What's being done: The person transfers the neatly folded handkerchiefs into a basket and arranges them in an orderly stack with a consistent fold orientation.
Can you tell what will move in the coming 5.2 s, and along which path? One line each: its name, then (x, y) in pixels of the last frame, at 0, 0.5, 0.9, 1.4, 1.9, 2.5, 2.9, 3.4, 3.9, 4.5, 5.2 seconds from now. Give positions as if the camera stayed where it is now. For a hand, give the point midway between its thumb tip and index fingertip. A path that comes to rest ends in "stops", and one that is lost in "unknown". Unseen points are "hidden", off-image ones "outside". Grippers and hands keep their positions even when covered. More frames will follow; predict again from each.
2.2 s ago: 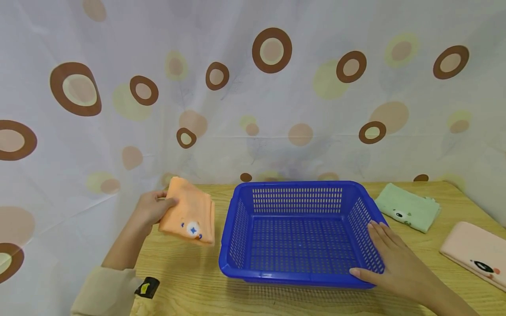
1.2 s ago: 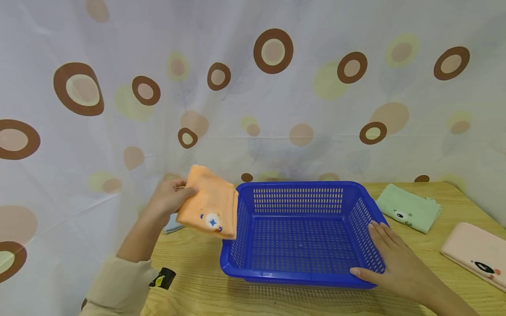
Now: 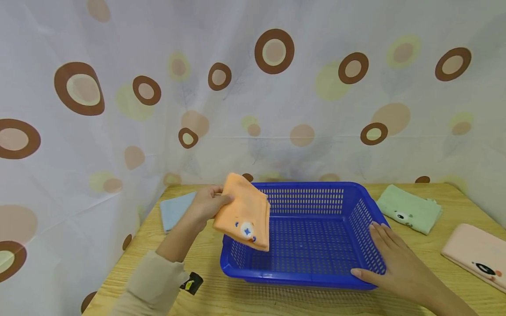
folded orange handkerchief: (245, 212) (254, 218) (262, 221) (267, 225) (274, 232) (280, 238) (276, 242) (272, 244) (272, 246) stops
left hand: (240, 193) (249, 198) (256, 202) (262, 206) (268, 213) (275, 223) (271, 229) (262, 232) (260, 236) (257, 231) (261, 218)

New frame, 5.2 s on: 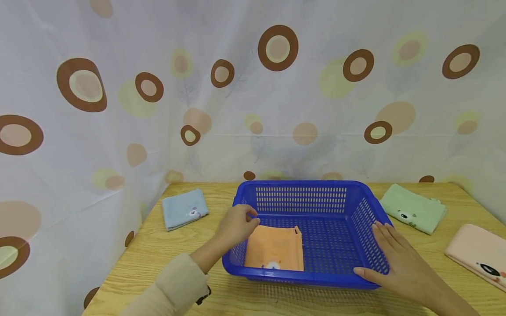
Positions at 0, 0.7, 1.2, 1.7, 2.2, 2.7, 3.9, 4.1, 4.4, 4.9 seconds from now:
left hand: (264, 217) (249, 207) (239, 202) (232, 202) (223, 206) (216, 208) (190, 208) (188, 208) (184, 210) (174, 214)

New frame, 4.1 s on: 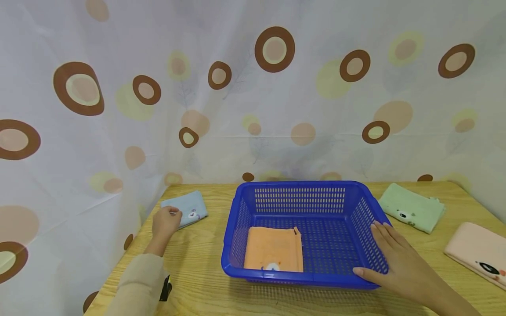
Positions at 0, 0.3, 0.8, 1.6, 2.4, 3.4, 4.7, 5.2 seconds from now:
folded light blue handkerchief: (185, 210) (185, 210) (185, 210) (185, 210) (186, 210) (186, 215) (185, 221) (186, 221)
left hand: (187, 211) (183, 212) (173, 216) (176, 222) (177, 226) (182, 233) (177, 226) (176, 224)

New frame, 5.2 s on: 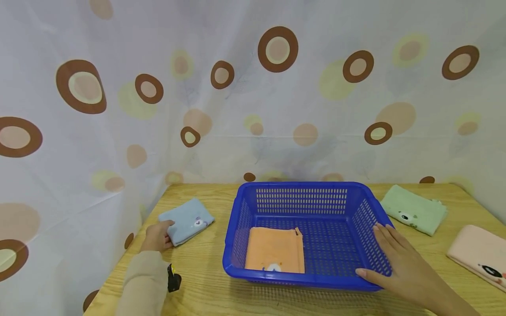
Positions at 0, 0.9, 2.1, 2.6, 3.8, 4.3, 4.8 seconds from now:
folded light blue handkerchief: (187, 220) (190, 219) (191, 214) (193, 210) (197, 205) (193, 202) (190, 199)
left hand: (177, 223) (181, 223) (183, 208) (189, 204) (192, 197) (189, 195) (184, 190)

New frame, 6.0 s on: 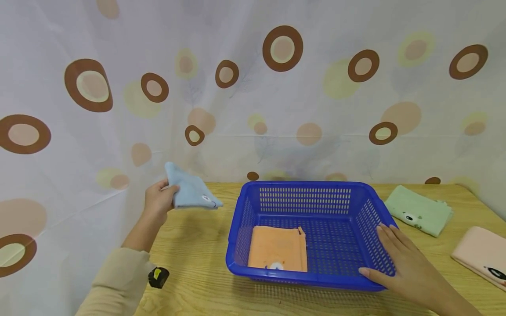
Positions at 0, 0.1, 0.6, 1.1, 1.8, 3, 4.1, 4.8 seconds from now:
folded light blue handkerchief: (191, 190) (191, 190) (195, 188) (202, 186) (217, 189) (245, 200) (267, 217) (277, 226)
left hand: (185, 180) (186, 179) (189, 177) (197, 175) (211, 177) (238, 187) (260, 202) (271, 209)

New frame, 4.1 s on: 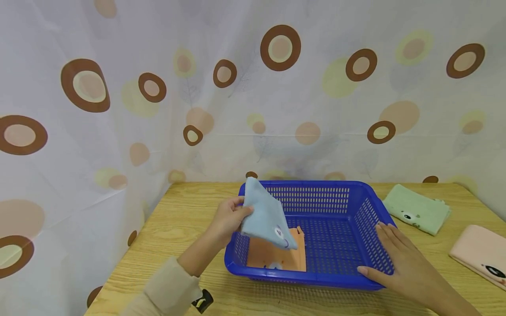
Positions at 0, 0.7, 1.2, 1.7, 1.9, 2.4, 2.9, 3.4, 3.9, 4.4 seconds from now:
folded light blue handkerchief: (266, 217) (276, 226) (283, 234) (284, 238) (284, 239) (282, 241) (280, 244) (275, 247) stops
left hand: (259, 202) (270, 209) (276, 216) (279, 222) (279, 223) (277, 227) (268, 230) (259, 226) (264, 225) (266, 231)

